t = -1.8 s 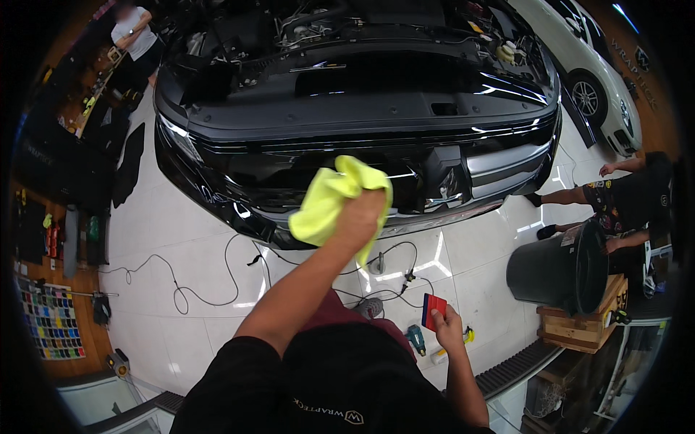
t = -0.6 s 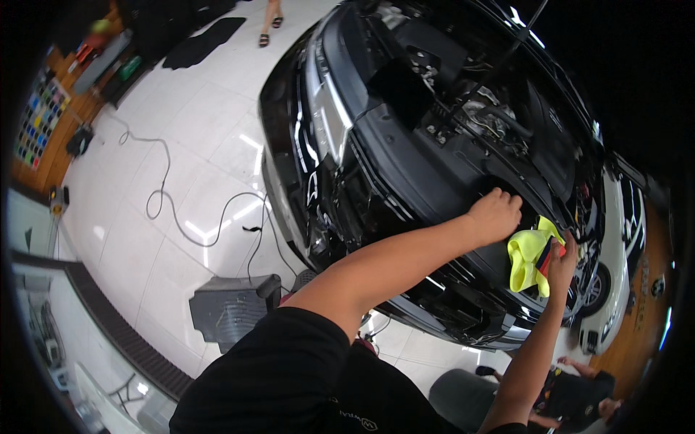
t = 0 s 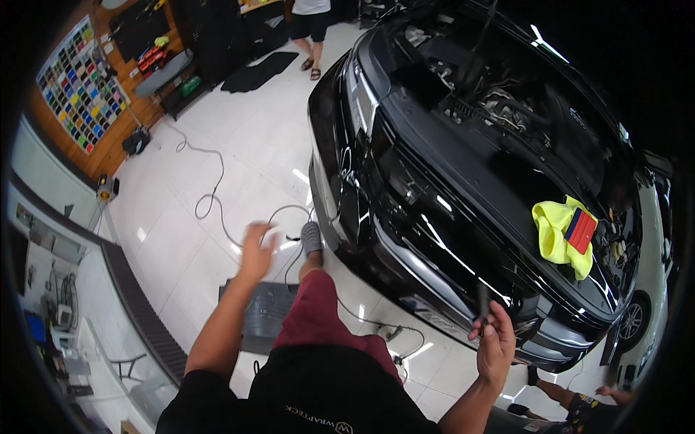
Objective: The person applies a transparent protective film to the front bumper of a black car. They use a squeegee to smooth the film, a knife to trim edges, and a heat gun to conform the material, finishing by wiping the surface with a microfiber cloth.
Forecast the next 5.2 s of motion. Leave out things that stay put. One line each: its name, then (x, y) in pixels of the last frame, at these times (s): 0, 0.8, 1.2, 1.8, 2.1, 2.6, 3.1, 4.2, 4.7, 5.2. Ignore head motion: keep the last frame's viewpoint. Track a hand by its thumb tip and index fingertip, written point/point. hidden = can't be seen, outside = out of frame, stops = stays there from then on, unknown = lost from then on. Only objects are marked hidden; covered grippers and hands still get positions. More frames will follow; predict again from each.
slim metal utility knife: (483, 305) (459, 252) hidden hidden hidden (410, 229) (396, 177) stops
left hand: (278, 242)/(273, 233) (293, 261)/(289, 259) (302, 285)/(299, 284) (333, 228)/(339, 217) (357, 185)/(365, 172) (372, 173)/(382, 158) (371, 172)/(382, 159) (377, 184)/(383, 166) stops
right hand: (481, 327)/(483, 307) (452, 245)/(459, 233) (422, 264)/(427, 246) (463, 288)/(471, 279) (473, 317)/(484, 305) (401, 251)/(408, 230) (397, 204)/(399, 181) stops

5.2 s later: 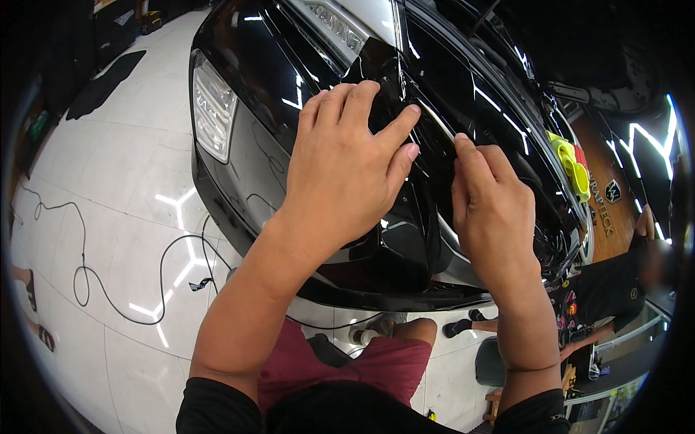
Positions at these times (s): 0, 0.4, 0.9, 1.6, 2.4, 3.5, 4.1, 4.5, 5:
slim metal utility knife: (442, 126) (454, 140) (467, 153) (479, 180) (479, 194) (488, 200) (494, 205) (500, 213) (510, 223)
left hand: (408, 148)/(414, 110) (407, 147)/(416, 109) (406, 147)/(416, 109) (426, 196)/(445, 161) (421, 185)/(446, 154) (435, 187)/(461, 170) (439, 190)/(464, 172) (444, 199)/(470, 182) (442, 200)/(465, 179)
right hand: (461, 175)/(460, 139) (475, 182)/(471, 156) (489, 195)/(483, 170) (493, 224)/(495, 190) (493, 235)/(499, 203) (504, 236)/(510, 209) (509, 242)/(516, 215) (516, 245)/(522, 220) (522, 250)/(529, 228)

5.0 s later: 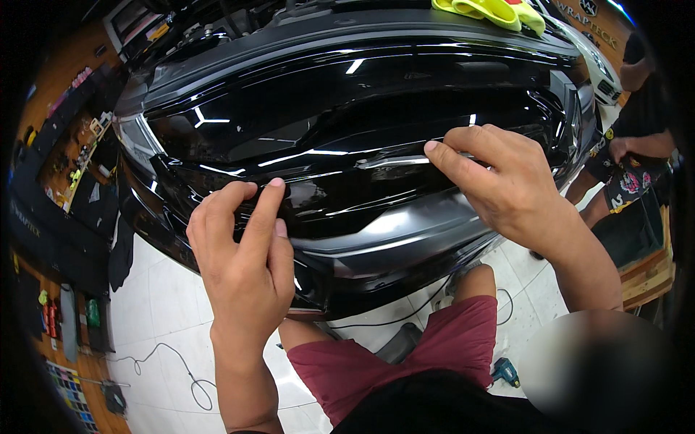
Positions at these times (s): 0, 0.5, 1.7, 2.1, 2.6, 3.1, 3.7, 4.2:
slim metal utility knife: (405, 161) (435, 154) (492, 140) (506, 137) (521, 132) (536, 131) (546, 128) (547, 130)
left hand: (267, 226)/(274, 186) (269, 227)/(270, 185) (256, 231)/(256, 185) (253, 233)/(250, 187) (248, 233)/(241, 189) (244, 236)/(236, 192) (365, 267)/(369, 236) (555, 201)/(534, 184)
right hand: (462, 173)/(434, 147) (486, 166)/(463, 143) (528, 147)/(513, 126) (540, 143)/(525, 124) (552, 138)/(538, 122) (560, 134)/(554, 124) (563, 132)/(559, 119) (572, 136)/(562, 119)

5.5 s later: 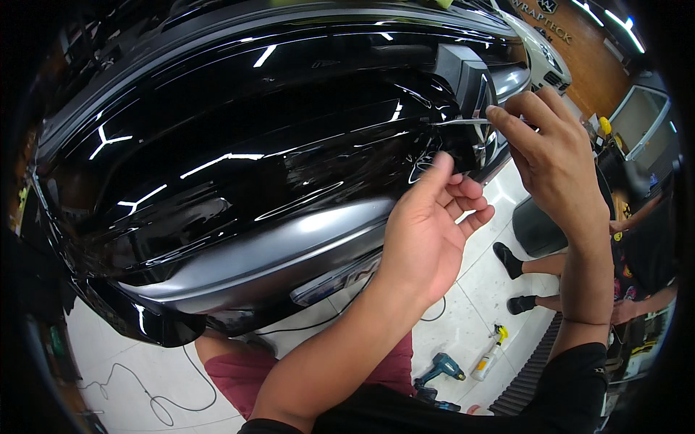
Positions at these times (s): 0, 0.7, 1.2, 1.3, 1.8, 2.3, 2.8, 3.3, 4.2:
slim metal utility knife: (469, 122) (509, 127) (463, 83) (459, 74) (467, 99) (494, 149) (466, 167) (423, 138) (458, 142)
strip of glossy black wrap film: (261, 213) (238, 224) (240, 212) (238, 213) (379, 195) (281, 301) (201, 331) (158, 304) (115, 251)
left hand: (437, 164)/(454, 179) (438, 161)/(445, 180) (435, 166)/(440, 188) (419, 179)/(426, 201) (374, 217)/(376, 242) (240, 396)/(284, 392) outside/(167, 406) (125, 424)/(134, 429) (79, 269)/(81, 282)
right hand: (514, 137)/(501, 116) (557, 145)/(547, 126) (456, 105)/(471, 114) (445, 95)/(461, 106) (452, 117)/(457, 121) (470, 177)/(459, 174) (445, 193)/(431, 192) (383, 183)/(373, 180) (444, 168)/(430, 158)

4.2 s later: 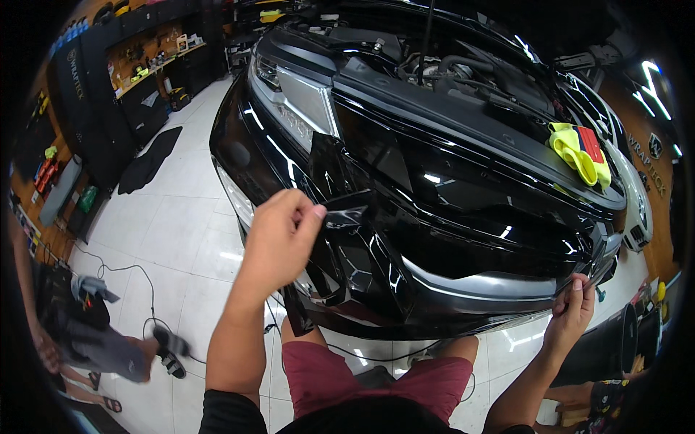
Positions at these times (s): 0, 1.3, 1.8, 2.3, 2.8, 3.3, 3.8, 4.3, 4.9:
slim metal utility knife: (587, 273) (586, 280) (576, 279) (563, 330) (561, 320) (517, 289) (363, 218) (513, 219) (540, 290)
strip of glossy black wrap film: (331, 215) (261, 202) (176, 303) hidden hidden hidden hidden hidden hidden
left hand: (320, 210)/(306, 220) (224, 191)/(225, 199) (131, 285)/(129, 280) (245, 362)/(241, 363) (327, 214)/(338, 188) (328, 154)/(327, 132) (322, 147)/(318, 129) (311, 150)/(303, 139) (297, 145)/(293, 134)
right hand: (579, 282)/(574, 276) (587, 289)/(581, 281) (559, 285)/(554, 277) (556, 339)/(557, 325) (553, 332)/(550, 316) (503, 300)/(502, 270) (397, 224)/(388, 192) (496, 240)/(478, 228) (589, 412)/(583, 416)

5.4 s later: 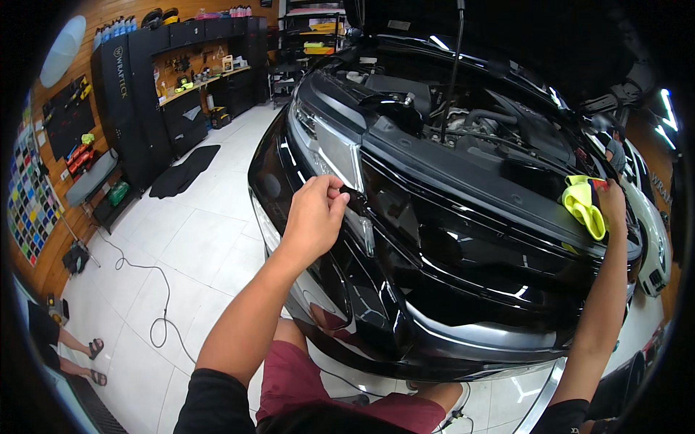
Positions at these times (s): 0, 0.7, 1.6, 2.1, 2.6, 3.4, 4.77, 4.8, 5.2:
red squeegee with blue edge: (599, 186) (583, 243) (386, 305) (395, 286) (342, 329) (280, 383) stops
slim metal utility knife: (546, 393) (546, 393) (546, 393) (546, 393) (546, 393) (436, 281) (364, 262) (366, 261) (370, 261)
left hand: (341, 195)/(335, 187) (341, 211)/(338, 208) (356, 207)/(361, 193) (352, 205)/(353, 196) (325, 296)/(330, 269) (343, 241)/(351, 217) (359, 202)/(361, 195) (358, 201)/(360, 194) (362, 196)/(361, 191)
right hand: (601, 186)/(607, 180) (599, 220)/(602, 206) (379, 281)/(392, 227) (384, 266)/(400, 227) (343, 323)/(355, 293) (414, 307)/(415, 283) (358, 278)/(361, 271) (359, 276)/(362, 270) (363, 274)/(364, 269)

